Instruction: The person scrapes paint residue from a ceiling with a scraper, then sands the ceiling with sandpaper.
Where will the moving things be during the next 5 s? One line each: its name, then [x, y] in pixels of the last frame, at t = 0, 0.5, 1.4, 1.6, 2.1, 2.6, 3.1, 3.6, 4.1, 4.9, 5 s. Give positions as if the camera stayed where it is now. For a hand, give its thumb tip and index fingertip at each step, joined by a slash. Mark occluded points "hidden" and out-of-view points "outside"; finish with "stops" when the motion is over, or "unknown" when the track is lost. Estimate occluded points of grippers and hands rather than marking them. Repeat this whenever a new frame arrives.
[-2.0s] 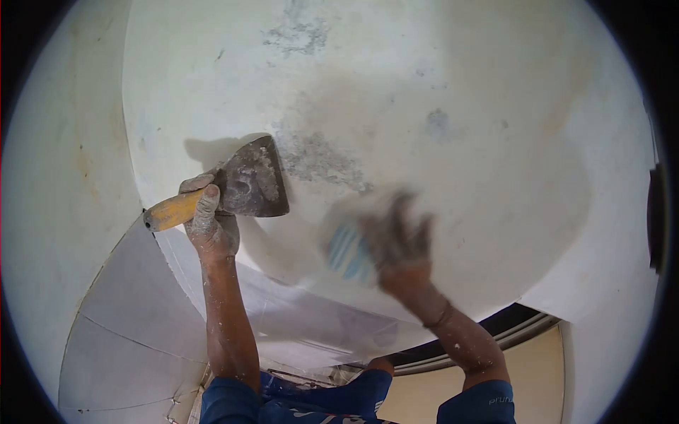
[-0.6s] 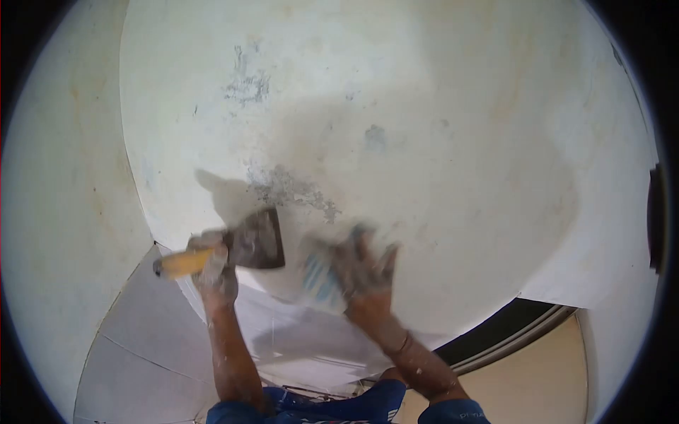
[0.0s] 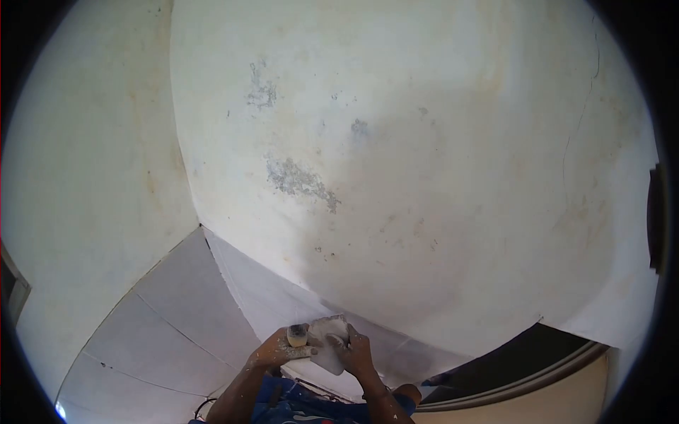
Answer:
metal scraper with yellow wooden handle: [298, 336] [314, 347] [342, 366] [360, 326] [377, 284] [404, 272] [417, 256] [416, 251] [412, 242] [381, 90] [394, 88]
blue and white sandpaper: [329, 341] [328, 367] [197, 280] [127, 210] [120, 199] [122, 186] [164, 118] [266, 23] [291, 35] [276, 25] [292, 67]
left hand: [316, 353]/[316, 347] [322, 369]/[330, 354] [203, 278]/[198, 277] [127, 225]/[116, 202] [115, 221]/[115, 193] [122, 214]/[121, 189] [170, 130]/[165, 115] [270, 51]/[272, 30] [294, 65]/[302, 40] [273, 51]/[284, 30] [286, 84]/[301, 61]
right hand: [327, 337]/[339, 328] [336, 370]/[340, 359] [378, 379]/[385, 361] [400, 355]/[414, 341] [406, 313]/[430, 308] [428, 321]/[456, 311] [438, 304]/[451, 289] [431, 285]/[443, 280] [426, 283]/[457, 275] [385, 153]/[386, 93] [391, 163]/[389, 94]

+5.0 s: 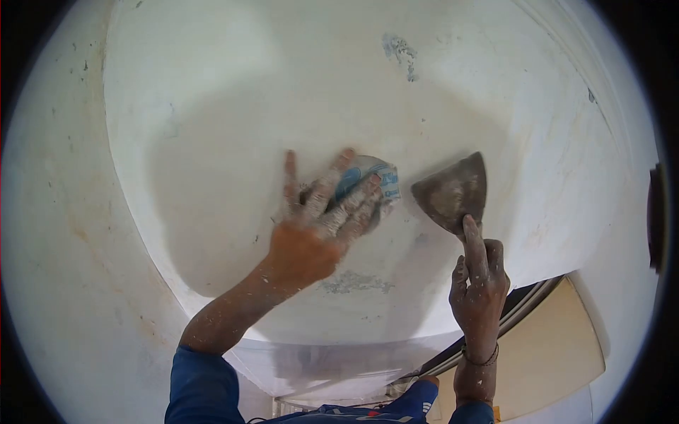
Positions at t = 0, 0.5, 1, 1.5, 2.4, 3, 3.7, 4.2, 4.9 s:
metal scraper with yellow wooden handle: [458, 207] [424, 189] [418, 188] [420, 187] [412, 174] [420, 181] [416, 187] [415, 189] [407, 174]
blue and white sandpaper: [359, 188] [260, 147] [294, 155] [253, 171] [269, 173] [276, 172] [278, 172] [284, 173] [289, 177]
left hand: [356, 209]/[374, 183] [270, 181]/[273, 148] [305, 192]/[309, 158] [266, 204]/[267, 168] [287, 204]/[287, 170] [300, 207]/[294, 171] [302, 203]/[303, 170] [306, 208]/[303, 169] [308, 210]/[313, 176]
right hand: [465, 266]/[469, 224] [445, 238]/[421, 175] [430, 236]/[414, 171] [438, 237]/[418, 173] [430, 221]/[407, 154] [432, 232]/[418, 169] [410, 226]/[415, 175] [407, 228]/[415, 174] [407, 223]/[410, 166]

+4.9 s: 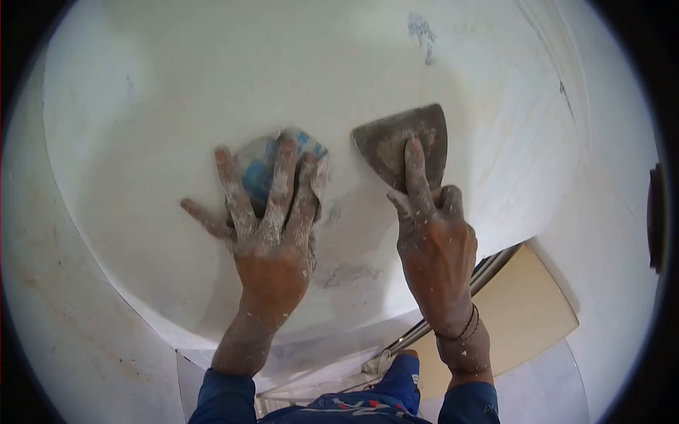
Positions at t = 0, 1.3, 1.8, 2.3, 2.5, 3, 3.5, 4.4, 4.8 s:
metal scraper with yellow wooden handle: [412, 162] [426, 171] [419, 156] [427, 167] [427, 165] [426, 169] [423, 170] [428, 161] [426, 162]
blue and white sandpaper: [278, 170] [286, 173] [286, 176] [286, 179] [281, 179] [295, 178] stops
left hand: [304, 208]/[310, 168] [289, 216]/[302, 167] unknown
right hand: [410, 212]/[418, 154] [417, 209]/[424, 154] [422, 209]/[424, 150] [426, 207]/[427, 146] [422, 204]/[425, 148] [428, 214]/[429, 154] [418, 208]/[426, 154] [435, 214]/[434, 151] [426, 202]/[428, 146]

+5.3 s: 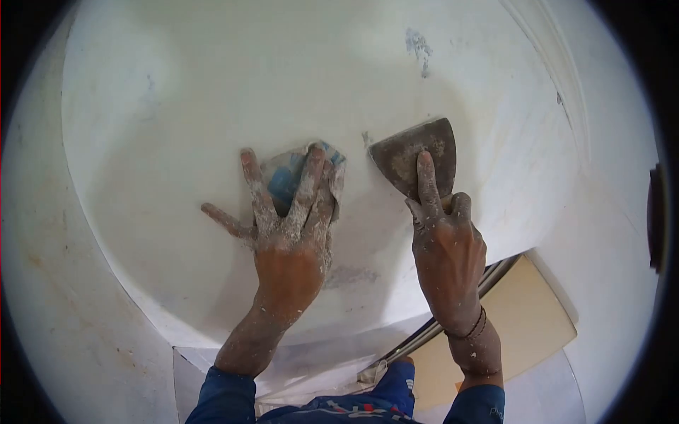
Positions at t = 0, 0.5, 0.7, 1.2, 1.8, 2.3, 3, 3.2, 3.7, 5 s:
metal scraper with yellow wooden handle: [423, 172] [424, 165] [427, 172] [432, 178] [433, 168] [431, 170] [439, 161] [446, 215] [416, 227] [388, 212]
blue and white sandpaper: [301, 178] [301, 178] [300, 179] [304, 179] [309, 178] [307, 179] [287, 164] [348, 130] [306, 165] [273, 219]
left hand: [298, 215]/[314, 175] [312, 211]/[324, 173] [305, 207]/[320, 170] [323, 227]/[337, 181] [322, 228]/[335, 189] [321, 235]/[333, 198] [294, 194]/[306, 166] [356, 174]/[372, 134] [328, 206]/[335, 171] [290, 246]/[276, 215]
right hand: [428, 215]/[425, 152] [422, 210]/[430, 154] [422, 214]/[430, 160] [432, 218]/[439, 164] [438, 210]/[442, 154] [429, 199]/[433, 147] [426, 201]/[444, 150] [423, 236]/[453, 205] [393, 251]/[425, 218] [415, 227]/[383, 185]

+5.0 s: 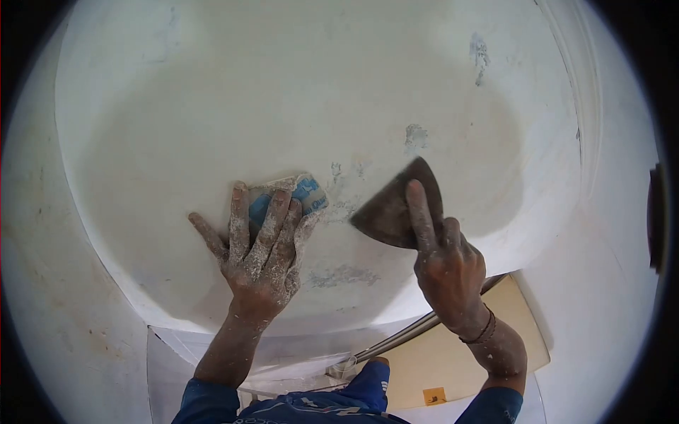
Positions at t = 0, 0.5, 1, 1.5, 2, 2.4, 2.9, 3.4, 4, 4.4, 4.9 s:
metal scraper with yellow wooden handle: [410, 216] [405, 224] [399, 219] [393, 201] [436, 206] [442, 179] [446, 181] [452, 180] [455, 178] [449, 168] [451, 175]
blue and white sandpaper: [284, 206] [281, 206] [276, 210] [287, 204] [290, 206] [290, 205] [290, 201] [292, 203] [304, 202] [300, 202] [298, 200]
left hand: [301, 239]/[288, 202] [299, 236]/[290, 204] [294, 236]/[291, 202] [306, 242]/[302, 209] [307, 232]/[300, 199] [313, 239]/[301, 201] [314, 234]/[307, 199] [319, 239]/[310, 201] [326, 244]/[320, 206] [324, 234]/[311, 194] [324, 233]/[319, 196]
right hand: [431, 236]/[413, 188] [436, 250]/[408, 197] [432, 249]/[400, 199] [423, 233]/[400, 175] [405, 244]/[444, 181] [421, 209]/[455, 160] [425, 214]/[462, 164] [424, 209]/[463, 158] [431, 212]/[468, 160] [427, 200]/[464, 150] [428, 209]/[462, 156]

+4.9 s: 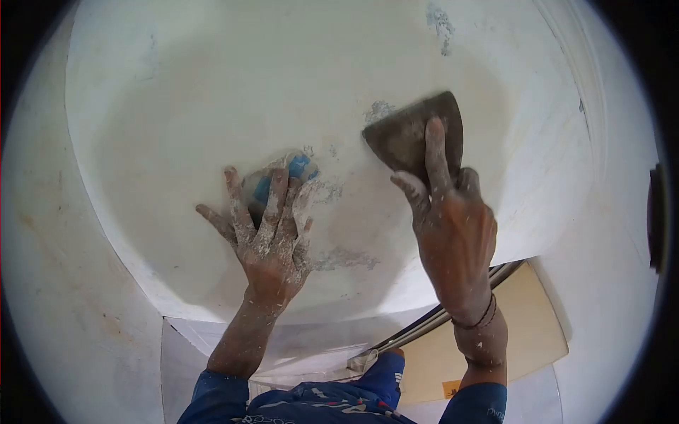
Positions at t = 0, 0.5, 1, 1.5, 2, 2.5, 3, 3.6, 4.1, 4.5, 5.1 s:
metal scraper with yellow wooden handle: [425, 147] [414, 139] [396, 155] [397, 154] [391, 157] [394, 161] [383, 149] [396, 155] [377, 141] [450, 239] [405, 258]
blue and white sandpaper: [279, 183] [271, 180] [264, 182] [264, 188] [264, 189] [264, 190] [265, 189] [265, 188] [264, 185] [318, 162] [297, 39]
left hand: [306, 213]/[298, 178] [300, 220]/[282, 183] [289, 213]/[276, 175] [288, 216]/[272, 179] unknown
right hand: [405, 183]/[436, 127] [396, 178]/[425, 113] [373, 200]/[403, 133] [380, 197]/[410, 135] [371, 195]/[406, 132] [372, 195]/[403, 135] [363, 190]/[396, 130] [366, 188]/[406, 129] [354, 183]/[391, 120] [447, 262]/[451, 224] [409, 297]/[406, 241]

